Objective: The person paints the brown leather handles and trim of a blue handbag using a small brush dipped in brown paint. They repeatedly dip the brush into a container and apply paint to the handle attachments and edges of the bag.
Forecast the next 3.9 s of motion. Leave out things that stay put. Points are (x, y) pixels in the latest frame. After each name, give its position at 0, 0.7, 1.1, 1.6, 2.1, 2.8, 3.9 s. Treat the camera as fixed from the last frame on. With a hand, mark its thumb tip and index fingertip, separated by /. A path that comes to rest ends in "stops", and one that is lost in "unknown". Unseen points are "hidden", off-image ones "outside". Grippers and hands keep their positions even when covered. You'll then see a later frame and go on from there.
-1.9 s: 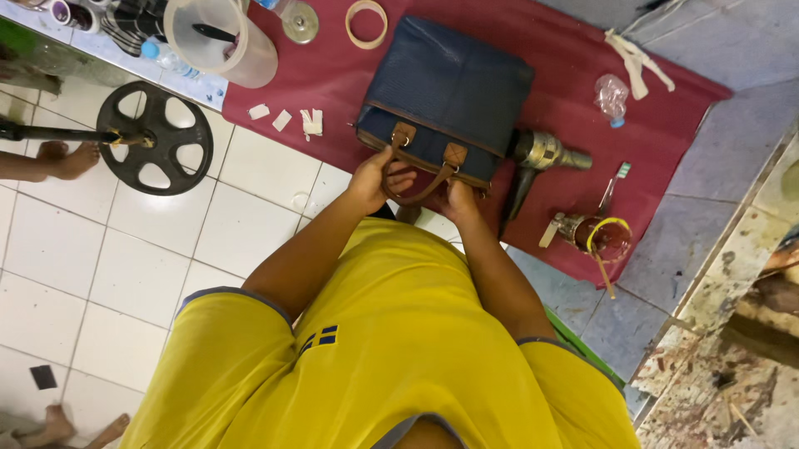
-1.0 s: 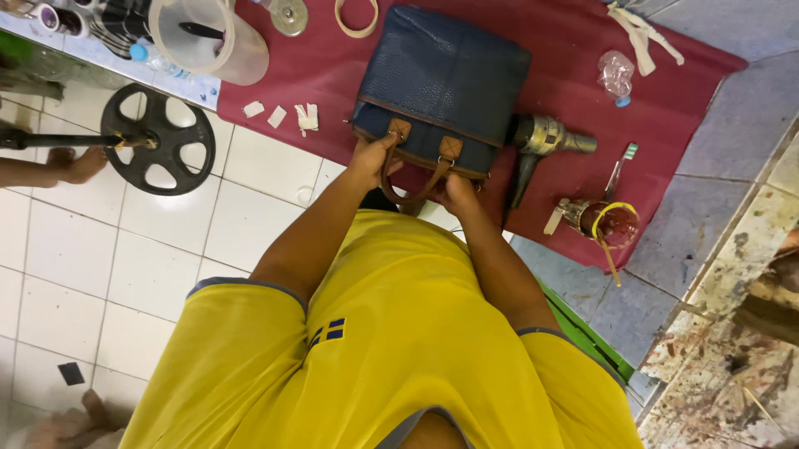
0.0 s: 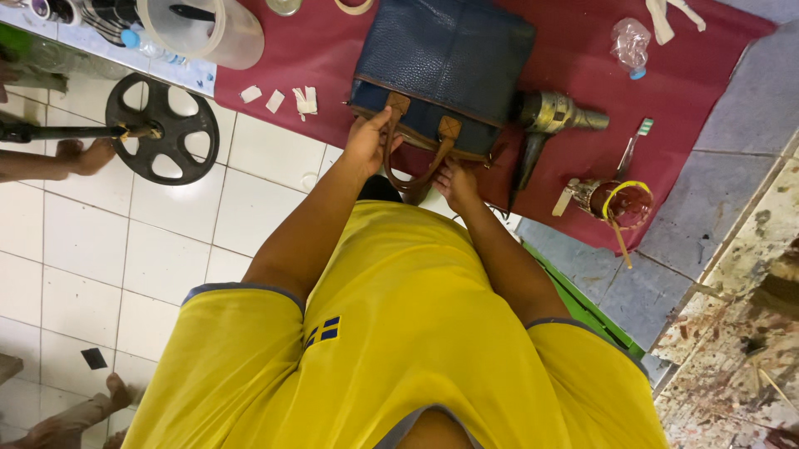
left hand: (398, 101)/(384, 112) (359, 171)/(358, 174) (318, 262)/(311, 253) (309, 235)/(307, 235) (331, 201)/(338, 201) (385, 248)/(379, 252) (375, 219)/(386, 213)
right hand: (440, 149)/(443, 156) (481, 196)/(478, 199) (436, 199)/(446, 207) (417, 201)/(427, 210) (394, 207)/(432, 217) (410, 245)/(449, 239) (441, 212)/(486, 210)

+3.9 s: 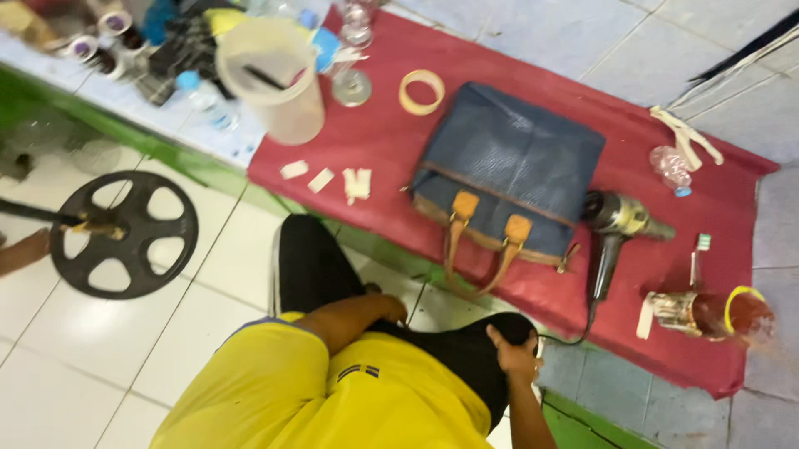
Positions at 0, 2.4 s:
left hand: (403, 337)/(413, 333) (362, 294)/(372, 291)
right hand: (491, 335)/(539, 340) outside/(773, 377)

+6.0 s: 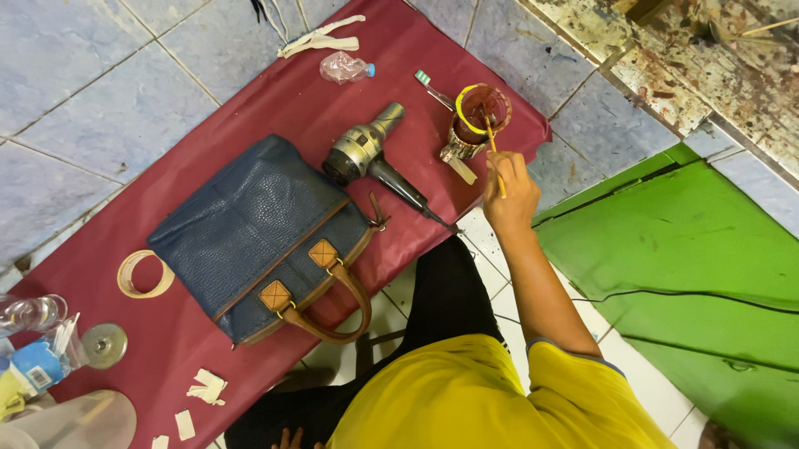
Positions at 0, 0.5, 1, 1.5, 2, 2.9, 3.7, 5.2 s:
thin wooden paintbrush: (494, 153) (514, 166) (547, 200) (388, 260) (378, 257) (378, 260) (374, 264) (411, 218)
right hand: (492, 168)/(487, 167) (516, 180)/(510, 174) (551, 200)/(552, 196) (407, 267)/(410, 259) (395, 263)/(399, 258) (394, 264)/(395, 266) (387, 266)/(388, 270) (440, 207)/(439, 212)

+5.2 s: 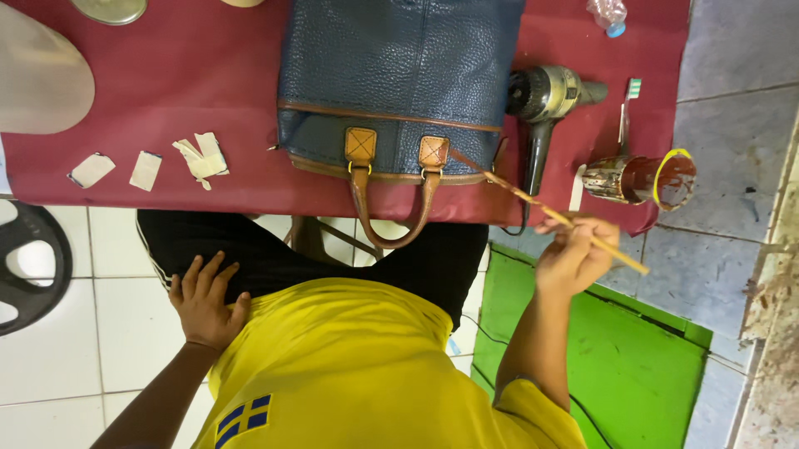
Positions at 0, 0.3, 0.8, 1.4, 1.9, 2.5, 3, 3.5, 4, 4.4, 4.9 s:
thin wooden paintbrush: (548, 211) (557, 199) (560, 183) (535, 200) (528, 208) (524, 215) (523, 216) (524, 207) (522, 215) (517, 212) (516, 206)
left hand: (250, 297)/(239, 269) (250, 298)/(240, 271) (252, 316)/(240, 286) (245, 321)/(229, 293) stops
right hand: (590, 233)/(578, 232) (610, 219)/(597, 215) (602, 195)/(577, 190) (560, 209)/(560, 199) (559, 208)/(551, 218) (570, 226)/(559, 217) (532, 240)/(551, 214) (555, 214)/(552, 216) (524, 239)/(544, 215) (522, 239)/(538, 206) (533, 210)/(540, 212)

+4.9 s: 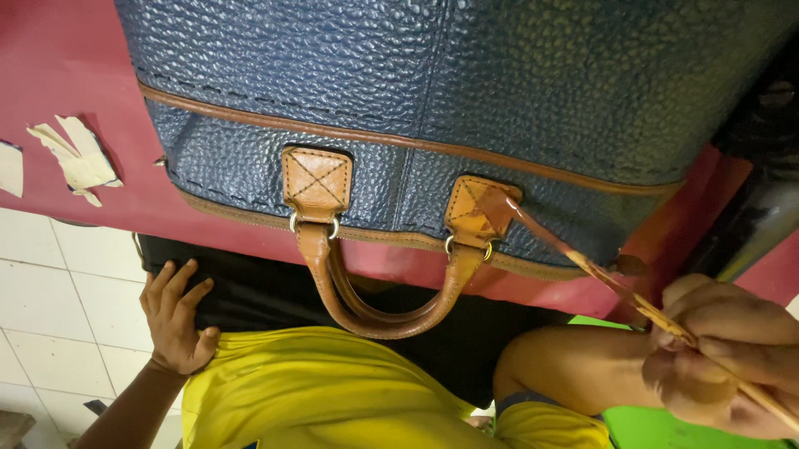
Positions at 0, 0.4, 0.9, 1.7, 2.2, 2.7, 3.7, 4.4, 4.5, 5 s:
thin wooden paintbrush: (659, 318) (643, 323) (638, 319) (629, 331) (636, 322) (636, 325) (639, 333) (612, 336) (623, 338) (640, 343)
right hand: (699, 355)/(713, 352) (641, 351)/(676, 350) (675, 350)/(675, 347) (625, 373)/(660, 357) (650, 343)/(668, 350) (713, 430)/(682, 374) (687, 430)/(654, 365) (623, 379)/(632, 362) (642, 400)/(653, 365) (649, 358)/(658, 381)

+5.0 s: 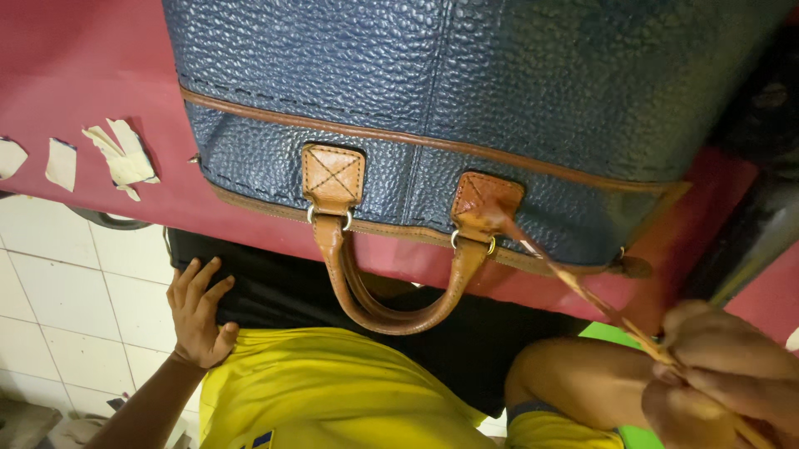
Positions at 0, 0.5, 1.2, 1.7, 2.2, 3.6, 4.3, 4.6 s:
thin wooden paintbrush: (649, 345) (650, 345) (635, 334) (652, 348) (638, 345) (624, 338) (723, 403) (714, 429)
left hand: (234, 333)/(233, 288) (231, 334)/(232, 287) (234, 334)/(232, 288) (232, 334)/(232, 288) (233, 334)/(231, 288) (233, 335)/(232, 288) (226, 333)/(230, 287) (216, 333)/(223, 290)
right hand: (658, 361)/(667, 384) (641, 386)/(688, 370) (652, 381)/(644, 350) (651, 387)/(688, 373) (654, 396)/(662, 372) (635, 379)/(644, 354) (746, 440)/(752, 412) (677, 409)/(692, 411)

